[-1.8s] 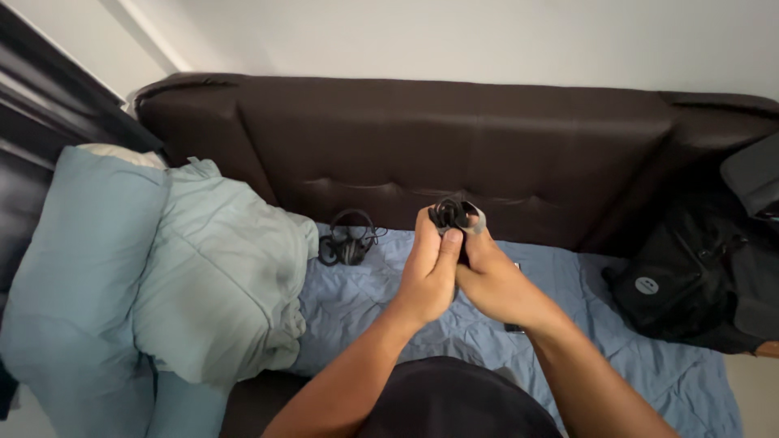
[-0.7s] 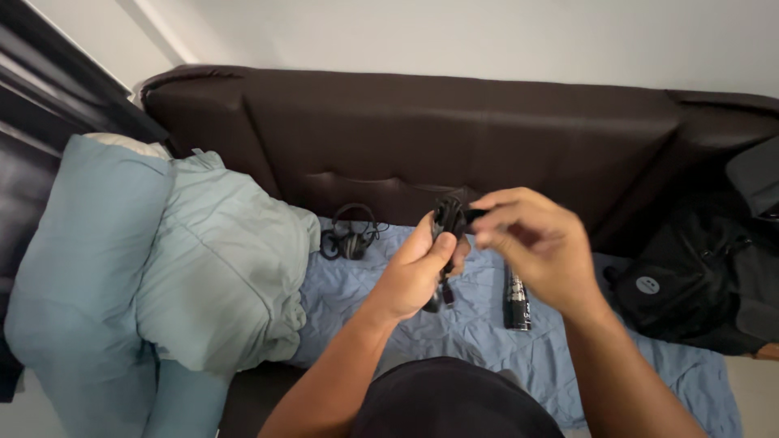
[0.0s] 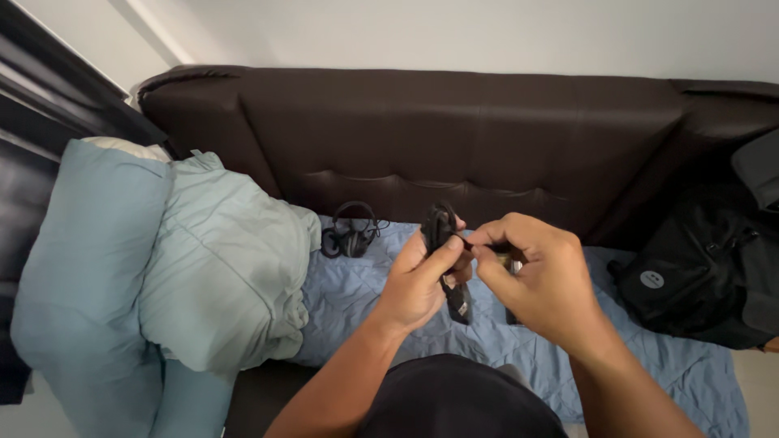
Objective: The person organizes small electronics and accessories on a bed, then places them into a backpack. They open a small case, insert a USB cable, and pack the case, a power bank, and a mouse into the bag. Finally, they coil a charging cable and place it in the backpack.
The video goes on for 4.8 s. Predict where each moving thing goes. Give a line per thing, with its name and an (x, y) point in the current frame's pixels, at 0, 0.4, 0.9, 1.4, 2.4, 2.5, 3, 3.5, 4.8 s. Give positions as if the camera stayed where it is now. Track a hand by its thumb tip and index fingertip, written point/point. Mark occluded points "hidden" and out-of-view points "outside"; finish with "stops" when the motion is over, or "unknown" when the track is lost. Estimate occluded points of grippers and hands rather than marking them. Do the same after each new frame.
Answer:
black wired mouse with bundled cable: (443, 238) (457, 232) (469, 224) (475, 223) (497, 260) (497, 260) (492, 251) (486, 250) (480, 242)
left hand: (453, 244)/(459, 231) (475, 249)/(466, 219) (459, 221)/(479, 213) (460, 224)/(487, 200) (481, 256)/(478, 254) (481, 254)/(478, 252) (500, 269)/(497, 253) (495, 276)/(484, 273) (492, 265)/(476, 258)
right hand: (481, 251)/(477, 237) (502, 239)/(506, 224) (482, 254)/(484, 224) (474, 252)/(471, 236) (496, 286)/(486, 293) (497, 288)/(489, 298) (487, 283)/(486, 280) (487, 283)/(493, 270) (479, 267)/(487, 238)

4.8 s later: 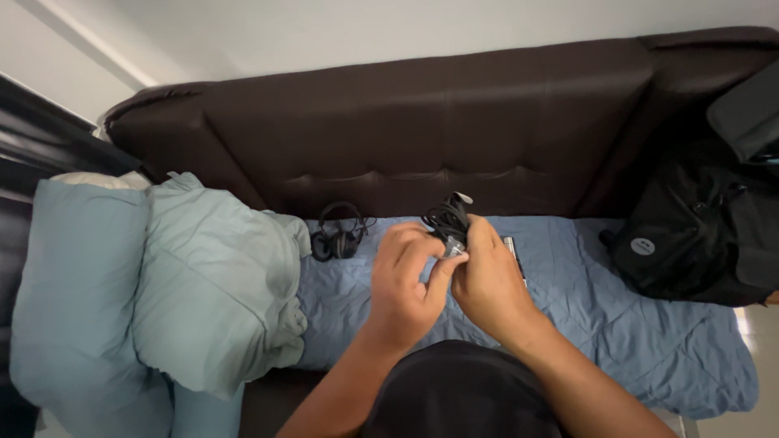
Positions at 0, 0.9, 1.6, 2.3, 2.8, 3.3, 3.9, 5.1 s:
black wired mouse with bundled cable: (452, 227) (465, 213) (442, 227) (433, 233) (434, 246) (441, 255) (441, 264) (450, 246)
left hand: (463, 251)/(444, 247) (453, 255)/(448, 258) (452, 255)/(448, 248) (448, 252)/(408, 208) (432, 251)/(436, 223) (426, 255)/(448, 238) (418, 277)/(453, 249) (427, 254)/(424, 206)
right hand: (458, 251)/(462, 221) (476, 234)/(482, 205) (449, 259)/(455, 241) (446, 257)/(444, 249) (441, 274)/(435, 276) (465, 284)/(456, 254) (462, 291)/(451, 262) (463, 267)/(463, 253)

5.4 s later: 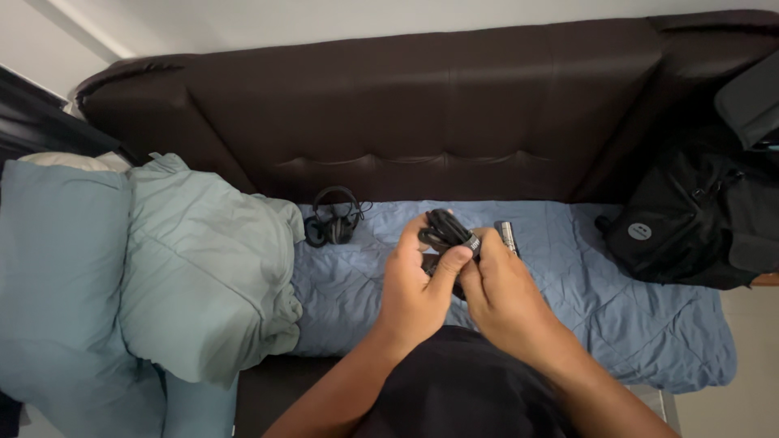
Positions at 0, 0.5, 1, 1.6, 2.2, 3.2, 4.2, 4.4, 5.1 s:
black wired mouse with bundled cable: (450, 235) (460, 228) (462, 237) (458, 280) (429, 303) (469, 291) (460, 248) (464, 252) (476, 266)
left hand: (470, 247)/(451, 215) (467, 248)/(438, 213) (460, 267)/(454, 257) (439, 305)/(451, 295) (433, 291)/(440, 281) (467, 276)/(473, 275) (471, 292)/(476, 293) (471, 291)/(470, 292) (476, 295)/(475, 289)
right hand: (465, 261)/(465, 246) (485, 241)/(471, 254) (491, 238)/(481, 262) (480, 272)/(497, 299) (445, 318)/(460, 302) (479, 284)/(476, 280) (471, 279)/(477, 244) (485, 275)/(478, 270) (503, 282)/(481, 282)

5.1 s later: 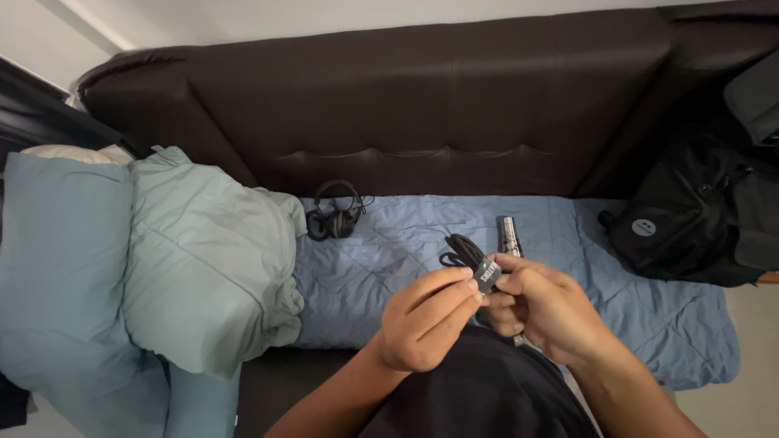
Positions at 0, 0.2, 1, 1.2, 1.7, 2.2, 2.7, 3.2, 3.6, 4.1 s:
black wired mouse with bundled cable: (477, 264) (477, 264) (478, 262) (477, 264) (466, 313) (513, 397) outside outside outside outside
left hand: (478, 293)/(477, 288) (482, 285)/(478, 285) (461, 287)/(475, 272) (466, 291)/(473, 276) (450, 326)/(458, 316) (496, 407)/(514, 404) outside outside outside outside
right hand: (504, 279)/(481, 280) (507, 263)/(491, 283) (505, 255)/(486, 284) (506, 258)/(490, 295) (495, 306)/(474, 325) (536, 405)/(500, 394) outside outside outside outside

